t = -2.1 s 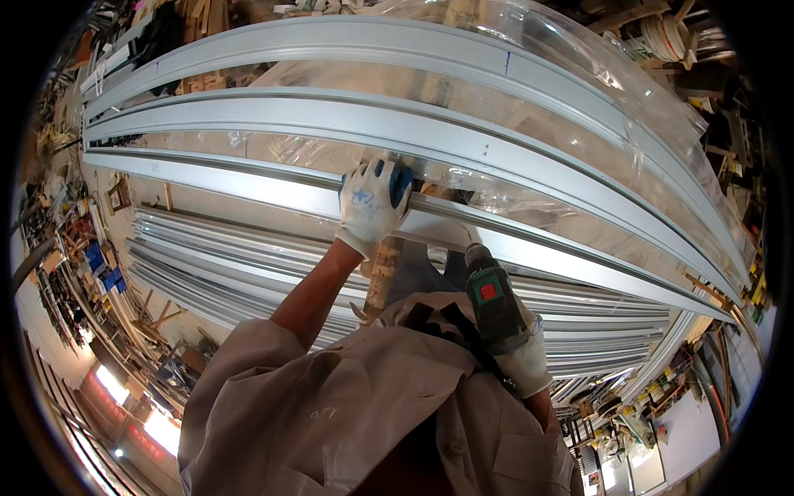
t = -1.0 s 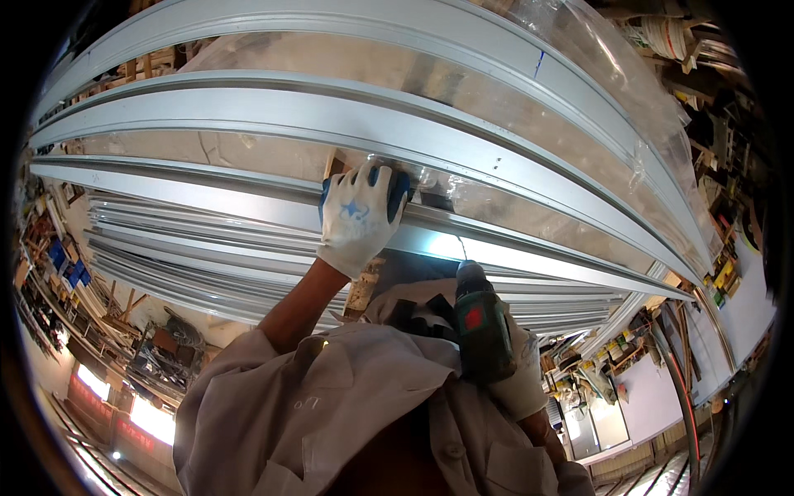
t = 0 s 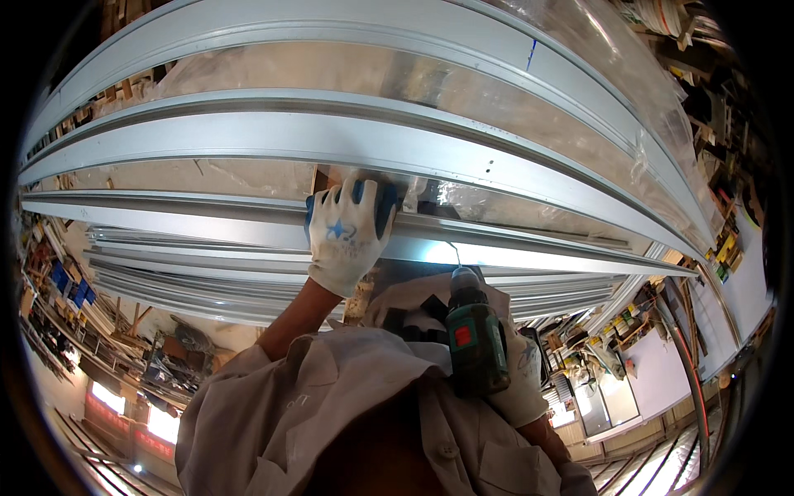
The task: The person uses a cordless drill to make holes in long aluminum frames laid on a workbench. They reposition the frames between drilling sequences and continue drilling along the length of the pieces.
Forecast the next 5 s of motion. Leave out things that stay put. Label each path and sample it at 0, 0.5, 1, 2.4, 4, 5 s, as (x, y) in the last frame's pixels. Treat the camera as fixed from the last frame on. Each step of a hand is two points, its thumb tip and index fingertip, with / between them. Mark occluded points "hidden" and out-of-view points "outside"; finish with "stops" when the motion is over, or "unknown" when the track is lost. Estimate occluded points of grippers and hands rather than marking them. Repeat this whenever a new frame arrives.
green and black cordless drill: (474, 337) (472, 338) (472, 339) (472, 341) (481, 309) (486, 320)
left hand: (386, 208)/(369, 185) (383, 209)/(367, 187) (383, 209)/(367, 185) (383, 213)/(369, 192) (384, 210)/(371, 186) (382, 190)/(369, 165)
right hand: (462, 363)/(484, 332) (464, 363)/(484, 331) (461, 365)/(483, 331) (463, 369)/(485, 331) (464, 334)/(467, 316) (465, 350)/(467, 335)

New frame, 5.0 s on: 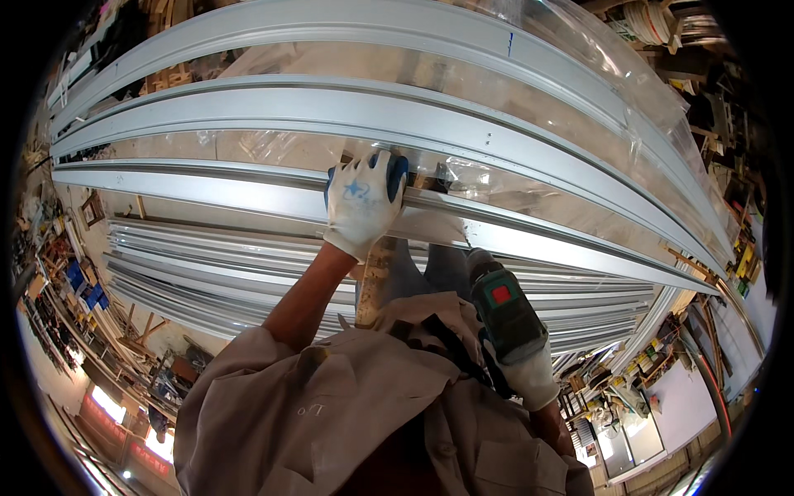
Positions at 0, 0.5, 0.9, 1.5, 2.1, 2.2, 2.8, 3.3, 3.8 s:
green and black cordless drill: (504, 308) (504, 307) (504, 307) (487, 321) (488, 320) (485, 319) (471, 327) (463, 329) (463, 331)
left hand: (398, 177)/(387, 155) (398, 177)/(385, 153) (400, 179)/(387, 157) (400, 187)/(388, 162) (398, 185)/(383, 157) (397, 186)/(383, 158) (401, 195)/(388, 169) (402, 197)/(389, 173) (402, 200)/(388, 176)
right hand: (482, 341)/(484, 326) (482, 339)/(491, 326) (482, 341)/(486, 320) (472, 348)/(490, 315) (470, 347)/(488, 313) (467, 345)/(487, 311) (456, 347)/(480, 319) (439, 344)/(471, 327) (449, 347)/(474, 313)

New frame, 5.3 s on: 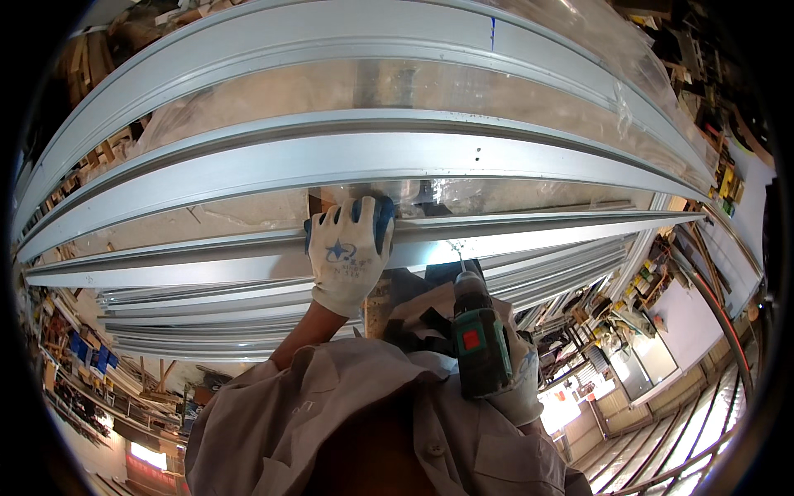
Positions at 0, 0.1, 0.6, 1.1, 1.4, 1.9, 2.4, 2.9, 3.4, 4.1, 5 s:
green and black cordless drill: (480, 340) (480, 339) (487, 311) (503, 335) (537, 333) (571, 321) (578, 326) (599, 305) (627, 282) (660, 256) (670, 230)
left hand: (384, 224)/(365, 200) (385, 224)/(366, 199) (391, 228)/(374, 207) (383, 205)/(367, 185) (379, 228)/(366, 195) (475, 288)/(482, 260) (525, 252)/(540, 231) (571, 223)/(586, 198) (580, 213)/(585, 178) (637, 197)/(642, 181) (626, 146)/(618, 133)
right hand: (462, 361)/(486, 337) (465, 360)/(488, 332) (477, 335)/(488, 311) (499, 360)/(506, 338) (526, 360)/(530, 349) (556, 348)/(566, 329) (566, 343)/(570, 333) (590, 320)/(594, 308) (624, 293)/(622, 283) (657, 270)/(657, 256) (666, 244)/(667, 235)

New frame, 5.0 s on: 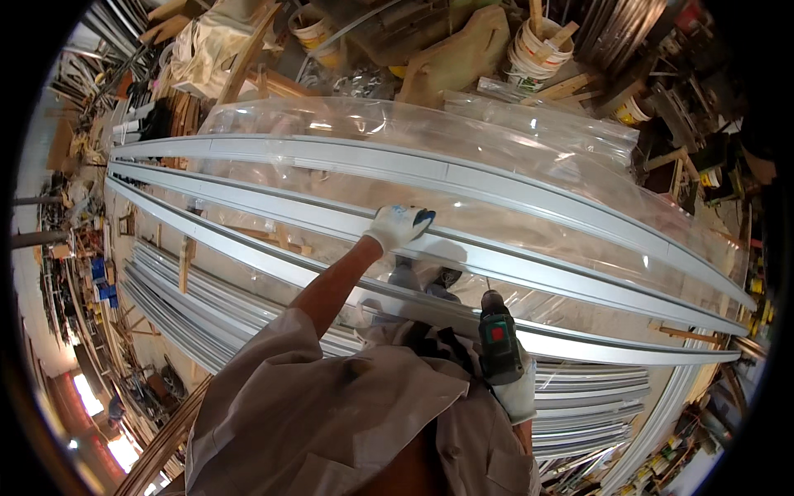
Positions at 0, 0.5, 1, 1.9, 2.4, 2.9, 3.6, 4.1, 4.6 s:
green and black cordless drill: (498, 337) (482, 333) (458, 299) (457, 292) (473, 291) (486, 281) (479, 278) (480, 302) (460, 298)
left hand: (425, 222)/(425, 213) (456, 205)/(462, 190) (422, 232)/(416, 227) (424, 231)/(417, 228) (430, 228)/(420, 229) (435, 237)/(426, 231) (439, 234)/(428, 235) (436, 236)/(427, 234) (433, 238)/(426, 228)
right hand: (481, 358)/(494, 347) (460, 350)/(474, 338) (439, 321)/(453, 312) (445, 315)/(455, 305) (459, 319)/(466, 307) (469, 315)/(482, 297) (461, 309)/(470, 294) (455, 331)/(472, 317) (437, 323)/(449, 312)

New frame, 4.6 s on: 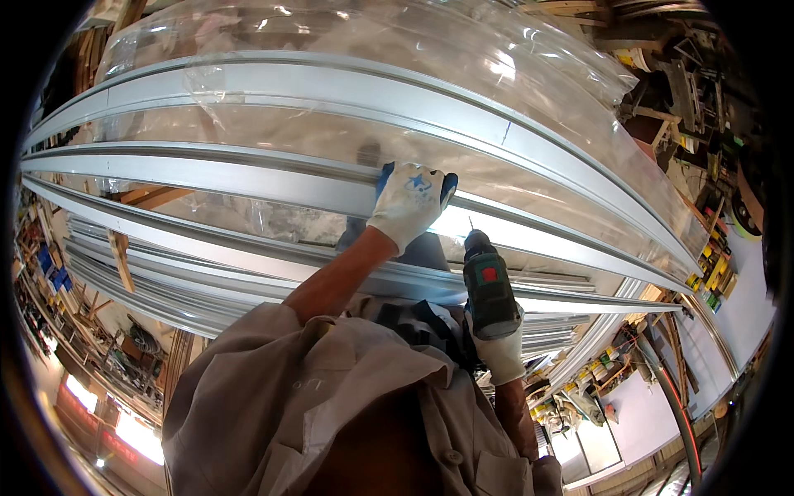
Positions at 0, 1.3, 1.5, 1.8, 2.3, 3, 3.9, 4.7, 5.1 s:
green and black cordless drill: (489, 284) (491, 284) (491, 287) (494, 293) (493, 297) (493, 295) (499, 313) (480, 301) (477, 302)
right hand: (465, 313)/(477, 300) (469, 309)/(482, 295) (471, 312)/(483, 296) (468, 319)/(483, 301) (466, 320)/(482, 296) (469, 306)/(476, 281) (477, 337)/(483, 322) (460, 325)/(478, 306) (456, 330)/(475, 306)

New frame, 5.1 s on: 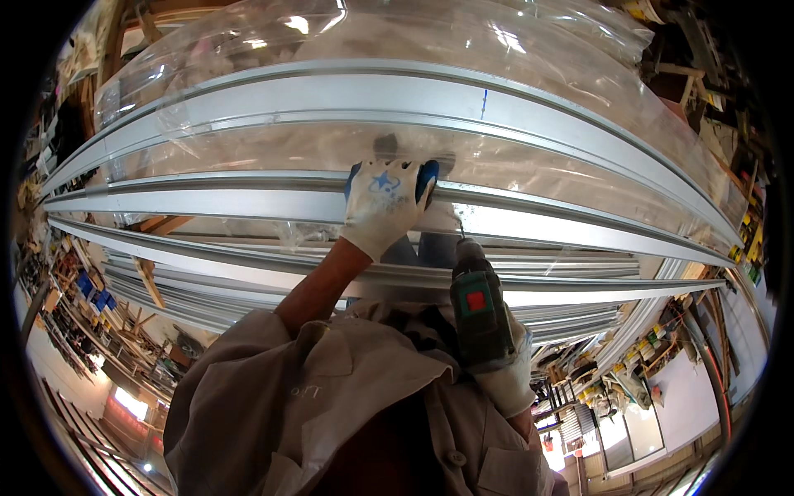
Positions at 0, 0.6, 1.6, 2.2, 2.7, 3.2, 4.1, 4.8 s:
left hand: (425, 179)/(414, 167) (424, 181)/(415, 172) (424, 181)/(416, 171) (429, 192)/(418, 182) (433, 196)/(418, 188) stops

